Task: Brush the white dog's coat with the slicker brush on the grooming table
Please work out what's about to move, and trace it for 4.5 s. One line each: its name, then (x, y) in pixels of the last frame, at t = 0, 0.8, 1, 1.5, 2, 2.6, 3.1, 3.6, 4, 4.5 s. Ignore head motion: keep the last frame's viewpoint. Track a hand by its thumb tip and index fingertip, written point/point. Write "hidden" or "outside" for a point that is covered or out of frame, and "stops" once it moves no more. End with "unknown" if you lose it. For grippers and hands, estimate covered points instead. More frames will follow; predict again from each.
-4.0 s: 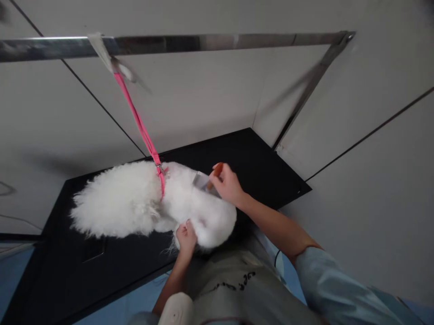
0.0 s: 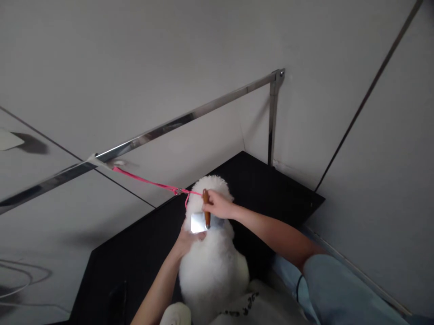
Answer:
slicker brush with wooden handle: (206, 218) (203, 207) (213, 189) (219, 197) (218, 205) (207, 201) (195, 207) (189, 227) (208, 202) (213, 220)
left hand: (207, 231)/(199, 220) (205, 236)/(200, 218) (208, 234)/(211, 228) (194, 243)/(190, 257) (196, 246)/(190, 261) (212, 255)/(214, 255) (213, 248)/(214, 248) (214, 245)/(216, 246) (211, 252)/(214, 251) (206, 256)/(208, 259)
right hand: (206, 197)/(208, 193) (204, 191)/(206, 188) (213, 187)/(216, 183) (217, 199)/(220, 195) (220, 202)/(223, 197) (205, 201)/(207, 197) (192, 205)/(193, 200) (186, 210)/(188, 204) (206, 203)/(206, 199) (213, 208)/(216, 203)

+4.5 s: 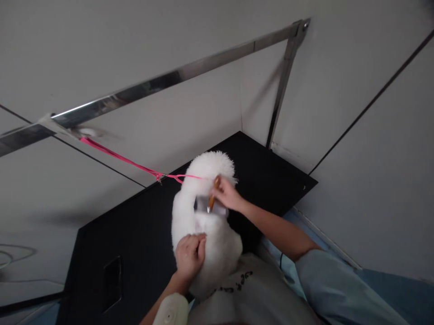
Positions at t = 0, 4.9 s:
slicker brush with wooden handle: (211, 202) (238, 267)
fluffy white dog: (205, 226) (205, 213)
right hand: (212, 190)/(215, 185) (251, 289)/(241, 266)

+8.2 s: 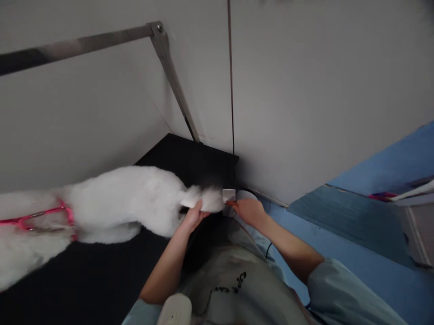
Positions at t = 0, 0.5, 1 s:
slicker brush with wooden handle: (229, 200) (246, 199) (222, 204)
right hand: (230, 207)/(236, 212) (243, 203)/(249, 207) (232, 209)/(235, 212)

